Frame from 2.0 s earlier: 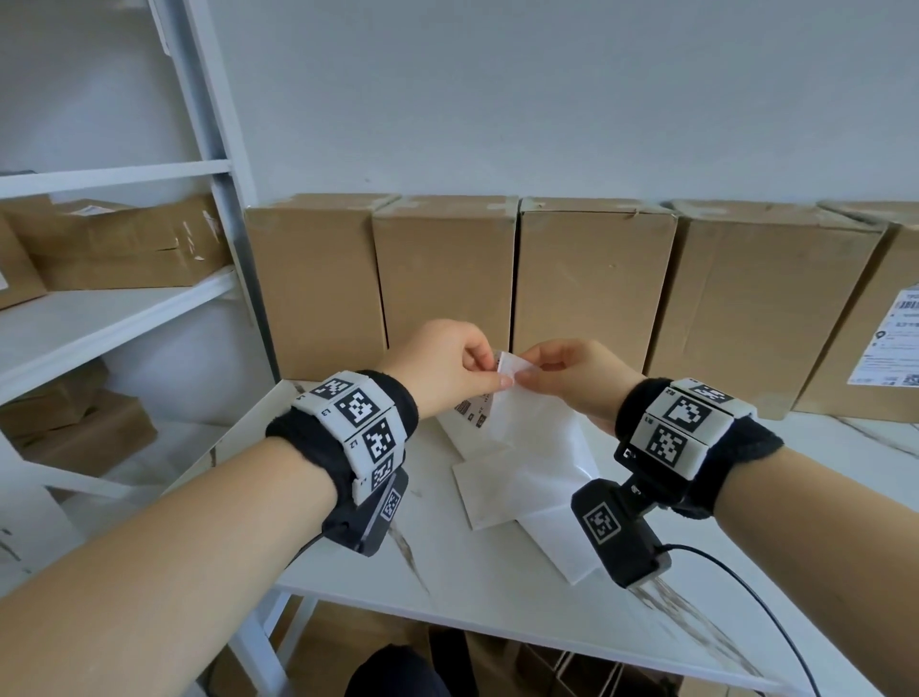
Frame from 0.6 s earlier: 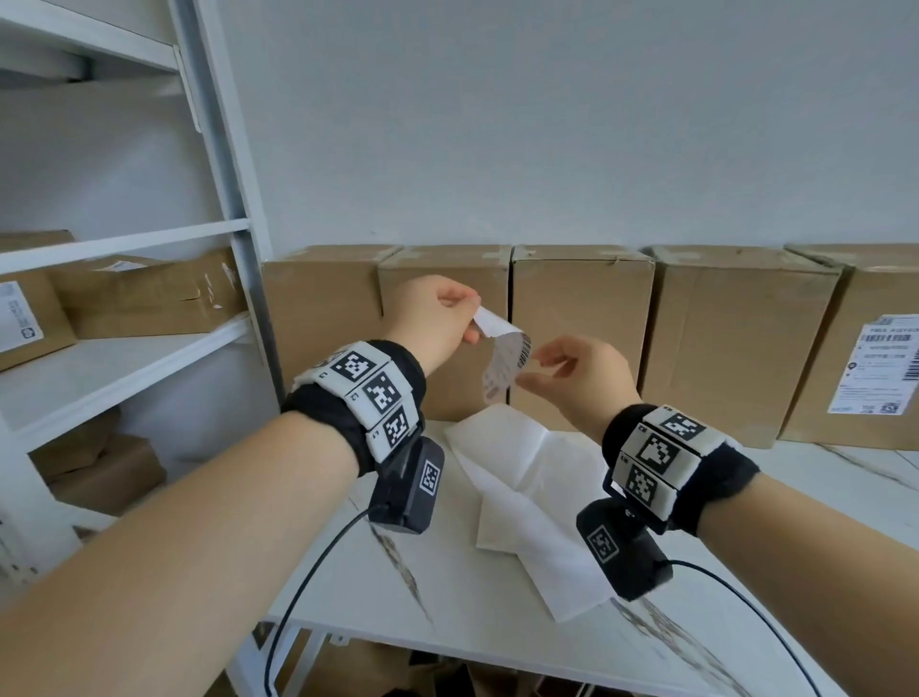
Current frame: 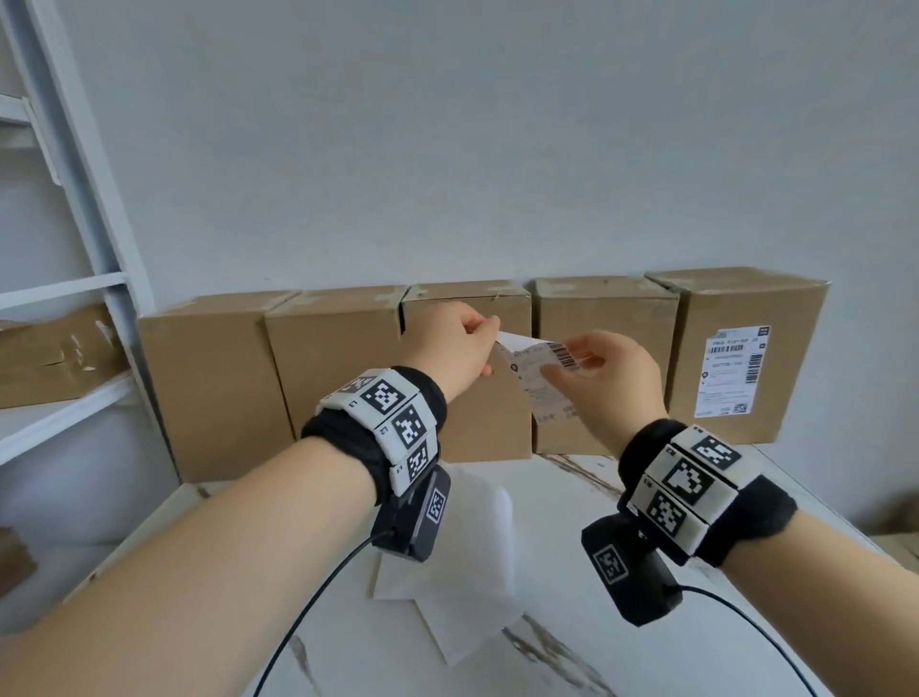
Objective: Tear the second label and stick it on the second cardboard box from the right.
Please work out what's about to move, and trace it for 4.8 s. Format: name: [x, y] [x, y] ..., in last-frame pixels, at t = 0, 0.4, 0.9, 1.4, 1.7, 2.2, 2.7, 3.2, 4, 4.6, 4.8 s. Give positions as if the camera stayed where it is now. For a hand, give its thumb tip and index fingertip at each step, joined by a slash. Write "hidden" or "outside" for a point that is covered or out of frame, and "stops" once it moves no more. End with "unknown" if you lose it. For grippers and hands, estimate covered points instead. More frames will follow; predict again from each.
white printed shipping label: [543, 377] [635, 373] [638, 342] [644, 339] [664, 359] [693, 396] [646, 468] [646, 459] [644, 452] stops
brown cardboard box: [606, 345] [606, 345] [610, 359] [613, 375] [631, 400] [653, 433] [648, 425] stops
left hand: [492, 308]/[499, 334] [579, 297]/[573, 294] [574, 303]/[564, 279] [585, 311]/[578, 289] [601, 329]/[596, 301] [610, 367]/[592, 312] [625, 336]/[637, 320] [619, 396]/[636, 320] [619, 375]/[631, 322] stops
right hand: [551, 355]/[555, 342] [665, 336]/[658, 352] [662, 310]/[662, 334] [674, 308]/[671, 331] [700, 325]/[698, 353] [735, 354]/[741, 389] [666, 442]/[675, 468] [669, 433]/[675, 460] [665, 425]/[670, 449] [667, 418]/[666, 440] [669, 419]/[667, 439]

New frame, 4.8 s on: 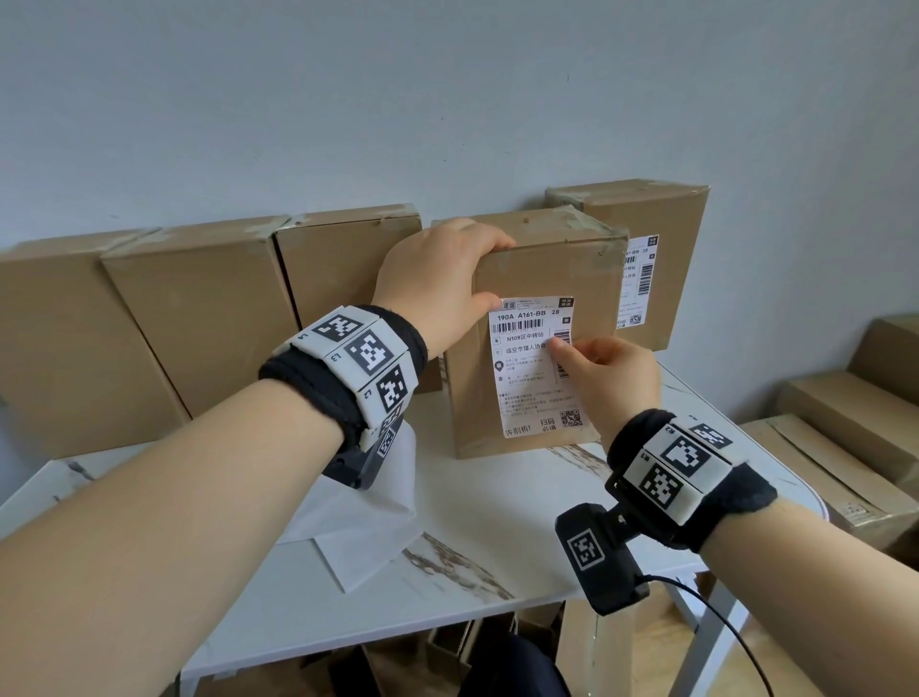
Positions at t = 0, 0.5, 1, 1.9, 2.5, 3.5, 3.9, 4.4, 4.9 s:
white printed shipping label: [534, 366] [534, 367] [531, 361] [529, 366] [531, 366] [527, 348] stops
right hand: [554, 331]/[554, 352] [553, 336]/[556, 355] [550, 329]/[563, 362] [516, 326]/[507, 338] [545, 304]/[522, 305] [509, 389]/[492, 395] [536, 370]/[515, 380] [547, 383]/[526, 391] [552, 336]/[534, 346]

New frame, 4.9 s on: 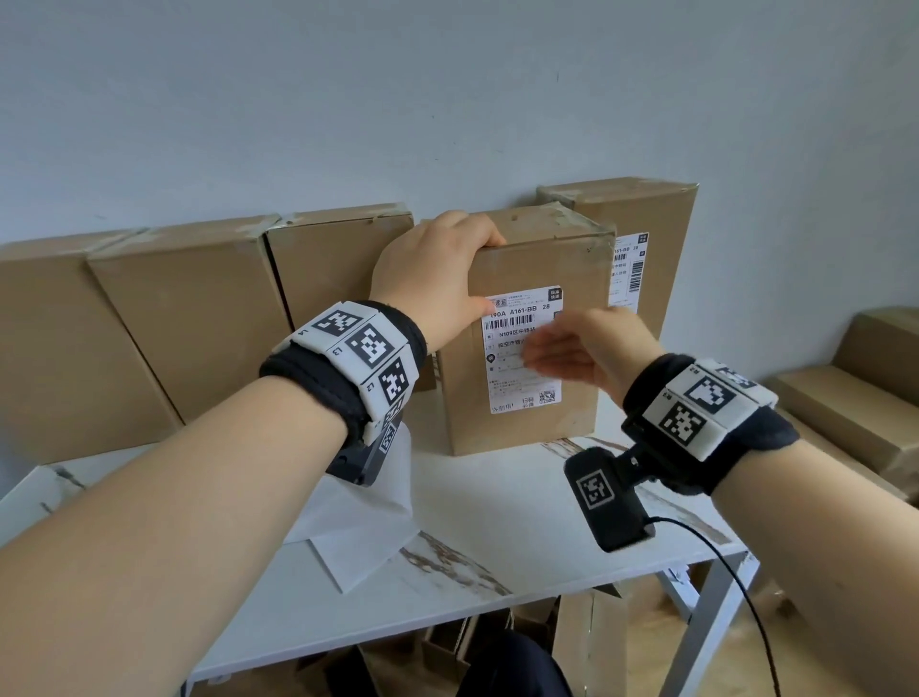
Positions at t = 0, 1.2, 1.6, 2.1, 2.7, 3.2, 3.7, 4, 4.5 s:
brown cardboard box: [523, 331] [521, 330] [514, 324] [506, 306] [503, 284] stops
brown cardboard box with label: [638, 259] [638, 259] [638, 259] [638, 259] [638, 259] [615, 256] stops
left hand: [497, 301]/[499, 245] [469, 290]/[501, 235] [480, 292]/[500, 222] [480, 269]/[495, 218] [491, 268]/[482, 218] [488, 271]/[478, 221] stops
right hand: [546, 333]/[528, 344] [536, 400]/[526, 408] [544, 285]/[573, 214] [543, 269]/[550, 221] [598, 224]/[588, 186] [579, 228]/[583, 199] [575, 207]/[580, 198] [580, 201]/[572, 207] [556, 230]/[574, 207]

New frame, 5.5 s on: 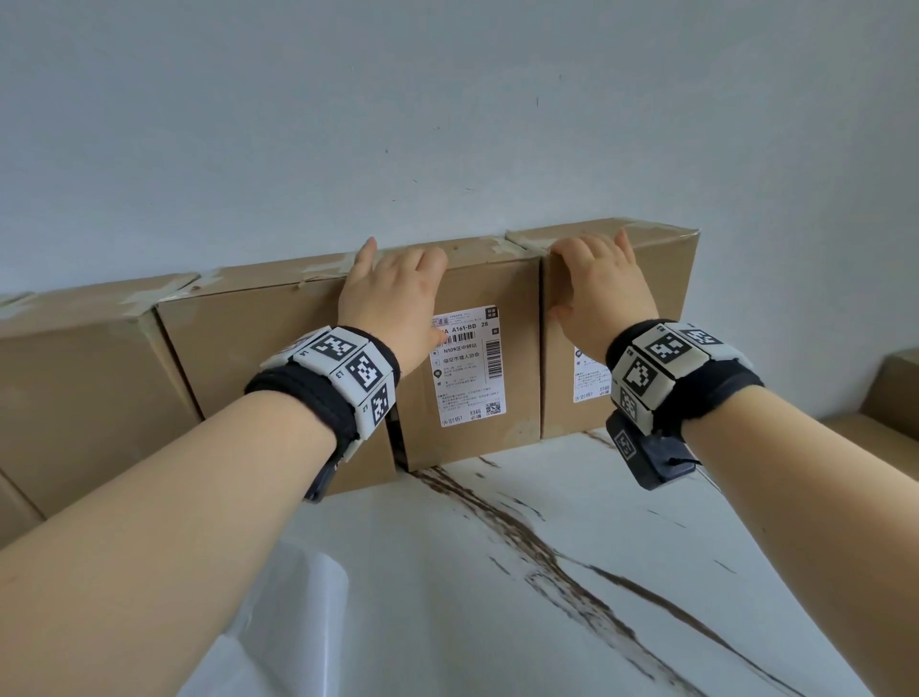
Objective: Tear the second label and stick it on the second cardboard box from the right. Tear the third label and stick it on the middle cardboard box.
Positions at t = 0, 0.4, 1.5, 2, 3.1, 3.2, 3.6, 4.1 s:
white printed shipping label: hidden hidden hidden [245, 685] [327, 519] [339, 523] [326, 519] [329, 551]
white label backing paper strip: [287, 625] [287, 625] [276, 593] [282, 584] [248, 654] [255, 654] [264, 654] [271, 652]
brown cardboard box: [465, 354] [441, 348] stops
left hand: [449, 325]/[436, 269] [447, 302]/[426, 217] [131, 620]/[125, 473] [223, 613]/[205, 581] [189, 480]/[231, 438] [203, 477]/[242, 468] [213, 512]/[241, 510] [218, 499]/[247, 485]
right hand: [558, 302]/[555, 250] [552, 289]/[559, 210] [249, 545]/[241, 556] [245, 452]/[233, 436] [244, 478]/[213, 501] [252, 486]/[222, 504] [258, 468]/[261, 453] [169, 571]/[240, 536]

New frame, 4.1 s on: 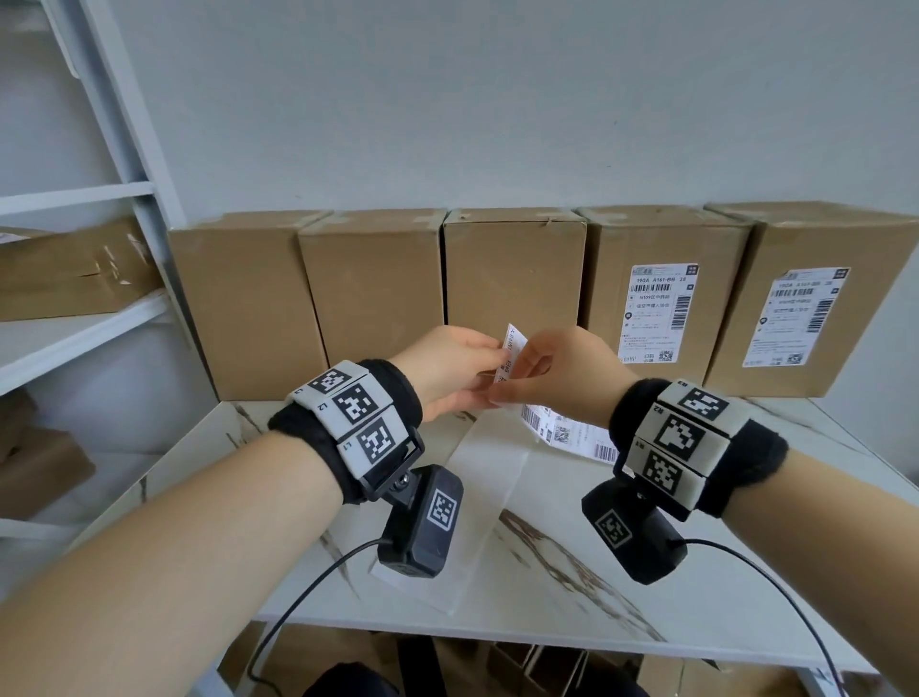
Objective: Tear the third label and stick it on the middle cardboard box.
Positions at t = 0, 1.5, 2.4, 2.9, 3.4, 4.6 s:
white printed shipping label: [554, 417] [569, 363] [535, 347] [529, 371] [535, 387] [525, 300]
white label backing paper strip: [478, 489] [464, 468] [466, 491] [461, 478] [458, 491] [431, 506]
left hand: [507, 354]/[516, 353] [385, 429]/[391, 426] [472, 484]/[483, 477] [437, 510]/[434, 469] [431, 572]/[449, 485] [508, 291]/[488, 315]
right hand: [483, 388]/[512, 384] [623, 339]/[613, 338] [559, 334]/[555, 339] [562, 352]/[546, 346] [565, 351]/[552, 345] [558, 278]/[564, 286]

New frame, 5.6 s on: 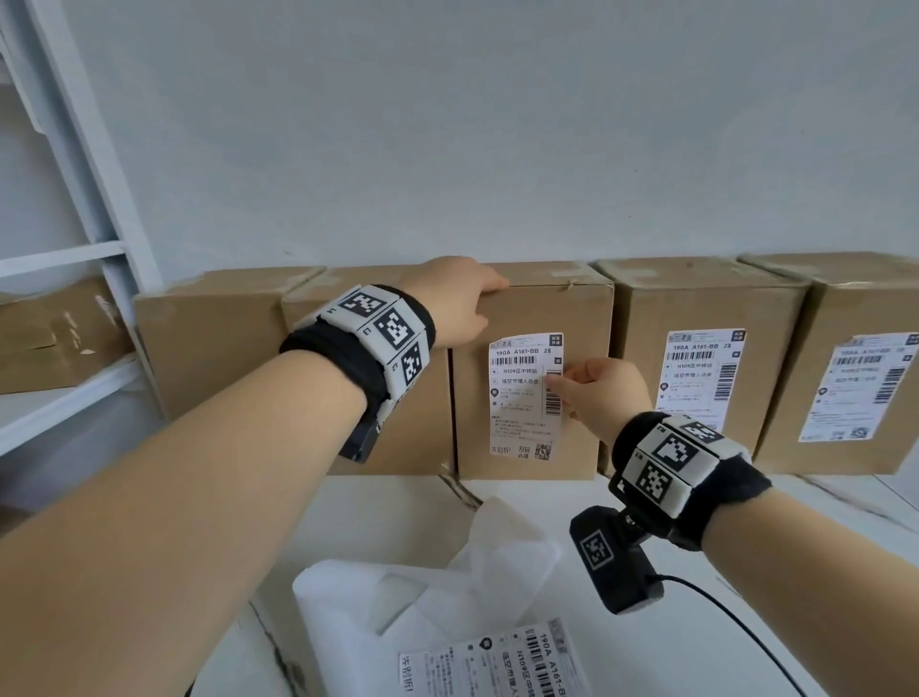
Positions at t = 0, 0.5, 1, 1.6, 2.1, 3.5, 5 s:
left hand: [484, 314]/[507, 272] [500, 341]/[507, 278] [498, 337]/[504, 280] [497, 333]/[502, 279] [496, 329]/[502, 279] [499, 332]/[503, 281] [491, 328]/[501, 280]
right hand: [544, 372]/[556, 387] [547, 372]/[557, 386] [548, 373]/[554, 388] [548, 371]/[554, 386] [548, 371]/[554, 388] [541, 337]/[529, 341] [492, 434]/[482, 433]

